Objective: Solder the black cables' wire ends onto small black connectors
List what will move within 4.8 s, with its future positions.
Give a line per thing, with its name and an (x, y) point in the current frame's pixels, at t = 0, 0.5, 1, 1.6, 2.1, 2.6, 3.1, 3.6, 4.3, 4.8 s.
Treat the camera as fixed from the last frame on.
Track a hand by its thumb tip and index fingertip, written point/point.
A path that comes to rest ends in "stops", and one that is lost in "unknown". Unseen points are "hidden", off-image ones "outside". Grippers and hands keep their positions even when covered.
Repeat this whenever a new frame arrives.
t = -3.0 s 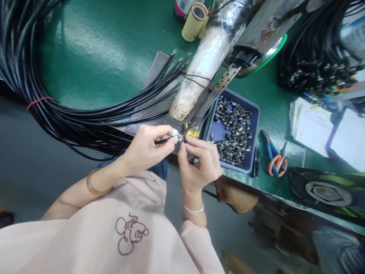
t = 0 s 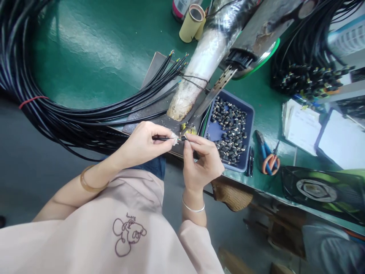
black cable with coloured wire ends: (161, 138) (162, 138) (162, 136) (162, 135) (159, 147) (149, 147) (153, 151) (156, 153) stops
small black connector: (183, 139) (183, 139) (184, 138) (185, 136) (183, 149) (175, 156) (180, 155) (179, 159) (178, 161) (178, 156)
silver solder wire: (201, 124) (202, 125) (203, 121) (205, 121) (211, 129) (201, 133) (201, 135) (203, 140) (206, 139) (203, 135)
left hand: (172, 142)/(170, 150) (174, 143)/(173, 151) (173, 139)/(176, 147) (173, 140)/(177, 147) (170, 152)/(168, 158) (169, 151)/(163, 152) (166, 153)/(167, 156) (166, 157)/(165, 161) (168, 157)/(167, 162) (167, 155)/(167, 158)
right hand: (185, 142)/(185, 146) (185, 143)/(185, 147) (181, 142)/(182, 146) (180, 145)/(182, 150) (186, 149)/(187, 146) (170, 155)/(169, 155) (179, 158)/(177, 147) (181, 158)/(171, 151) (176, 160)/(172, 162) (176, 155)/(172, 155)

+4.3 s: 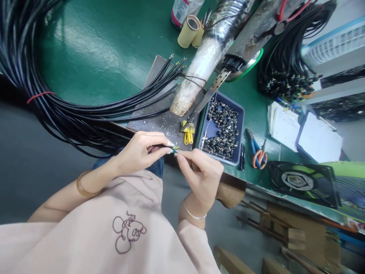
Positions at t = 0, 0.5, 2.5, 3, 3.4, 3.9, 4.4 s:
black cable with coloured wire ends: (160, 146) (161, 145) (155, 149) (155, 149) (157, 155) (158, 137) (158, 141)
small black connector: (180, 153) (180, 149) (176, 156) (177, 156) (179, 167) (177, 140) (180, 147)
silver solder wire: (205, 132) (202, 130) hidden hidden hidden (202, 128) (227, 133)
left hand: (171, 149)/(170, 154) (170, 147)/(170, 150) (170, 155)/(166, 153) (171, 155)/(165, 153) (173, 161)/(167, 165) (177, 141)/(162, 140) (181, 148)/(168, 144)

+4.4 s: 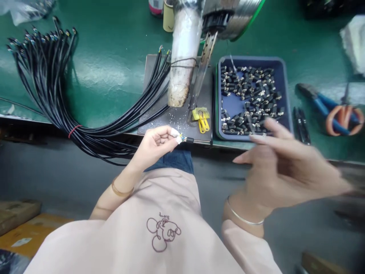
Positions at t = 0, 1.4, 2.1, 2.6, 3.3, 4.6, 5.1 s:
small black connector: (190, 140) (189, 138) (186, 133) (191, 139) (187, 136) stops
silver solder wire: (244, 107) (218, 112) (208, 104) (210, 108) (210, 106) (209, 111) (210, 109)
left hand: (190, 141)/(178, 140) (182, 140)/(176, 146) (184, 137)/(175, 145) (185, 143)/(174, 150) (189, 139)/(177, 138) (182, 138)/(177, 143) (182, 137)/(177, 141)
right hand: (255, 141)/(250, 133) (220, 134)/(223, 132) (188, 134)/(188, 138) (193, 141)/(193, 144) (194, 139)/(195, 141) (189, 138)/(189, 141) (190, 138)/(189, 141)

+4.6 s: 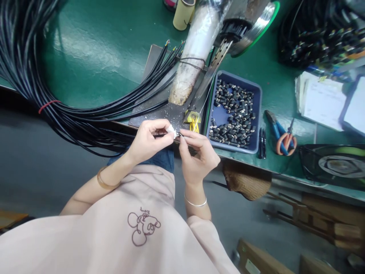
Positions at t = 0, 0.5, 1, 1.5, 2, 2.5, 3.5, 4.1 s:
black cable with coloured wire ends: (161, 135) (162, 134) (166, 124) (166, 123) (166, 123) (165, 123) (166, 131) (163, 134)
small black connector: (180, 135) (182, 134) (186, 124) (186, 122) (186, 121) (187, 122) (186, 133) (187, 131)
silver solder wire: (202, 116) (204, 114) (204, 103) (203, 101) (221, 119) (204, 107) stops
left hand: (175, 136)/(169, 141) (175, 136)/(170, 139) (179, 126)/(174, 129) (179, 123)/(174, 129) (179, 123)/(174, 128) (178, 123)/(173, 128) (177, 132)/(174, 139) (174, 133)/(171, 139)
right hand: (181, 138)/(180, 141) (181, 138)/(181, 141) (185, 128)/(183, 132) (186, 127)/(185, 131) (233, 142)/(237, 140) (187, 130)/(187, 132) (190, 131)/(192, 134) (188, 131)/(191, 133)

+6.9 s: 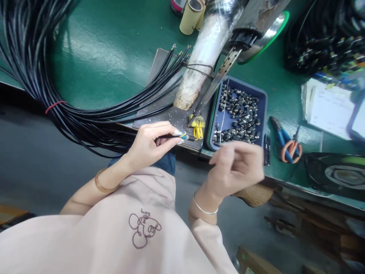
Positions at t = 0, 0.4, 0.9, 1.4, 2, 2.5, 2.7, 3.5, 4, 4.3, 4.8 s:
black cable with coloured wire ends: (167, 137) (172, 145) (172, 144) (169, 138) (171, 135) (172, 136) (171, 136) (179, 131) (180, 129) (178, 133) (183, 143)
small black connector: (192, 139) (193, 141) (189, 144) (190, 137) (190, 131) (190, 133) (189, 133) (191, 127) (192, 125) (190, 130) (191, 143)
silver solder wire: (222, 123) (208, 118) (214, 124) (217, 122) (210, 115) (223, 125) (211, 117) (210, 107) (211, 107) (211, 111) (213, 117)
left hand: (182, 140)/(180, 143) (182, 145)/(180, 148) (182, 144)/(180, 145) (181, 137)/(180, 140) (180, 132)/(181, 136) (179, 133)/(182, 135) (180, 134)/(181, 137) (180, 128)/(185, 131) (179, 128)/(184, 132) (177, 132)/(181, 135) (180, 143)/(184, 144)
right hand: (223, 144)/(217, 145) (191, 140)/(187, 142) (190, 146)/(185, 143) (220, 145)/(230, 141) (191, 143)/(194, 138) (218, 154)/(222, 142) (199, 139)/(201, 140) (189, 130)/(189, 134) (189, 133)/(190, 139) (187, 137)/(187, 144) (191, 137)/(190, 152)

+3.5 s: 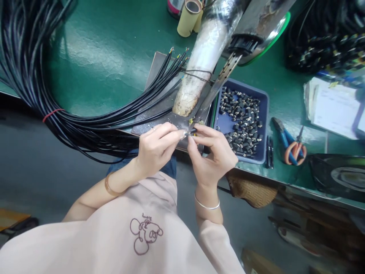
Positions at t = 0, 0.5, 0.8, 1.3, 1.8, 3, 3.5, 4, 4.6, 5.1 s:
black cable with coloured wire ends: (179, 137) (180, 136) (178, 139) (183, 150) (166, 149) (169, 145) (166, 145) stops
small black connector: (192, 133) (193, 131) (190, 135) (192, 150) (187, 154) (185, 146) (189, 148) stops
silver solder wire: (210, 113) (212, 113) (212, 116) (214, 123) (209, 129) (214, 127) (210, 125) (210, 123) stops
left hand: (180, 135)/(185, 137) (178, 135)/(184, 138) (177, 139)/(181, 141) (180, 150)/(184, 151) (179, 153)/(169, 160) (178, 144)/(176, 151) (183, 151)/(175, 154) (184, 151)/(176, 154) (182, 150)/(177, 156) (178, 151)/(173, 158)
right hand: (189, 136)/(189, 141) (189, 139)/(190, 145) (187, 143)/(188, 150) (191, 144)/(191, 159) (189, 154)/(184, 148) (184, 145)/(181, 150) (187, 146)/(187, 155) (187, 145)/(184, 148) (187, 144)/(185, 150) (187, 145)/(186, 152)

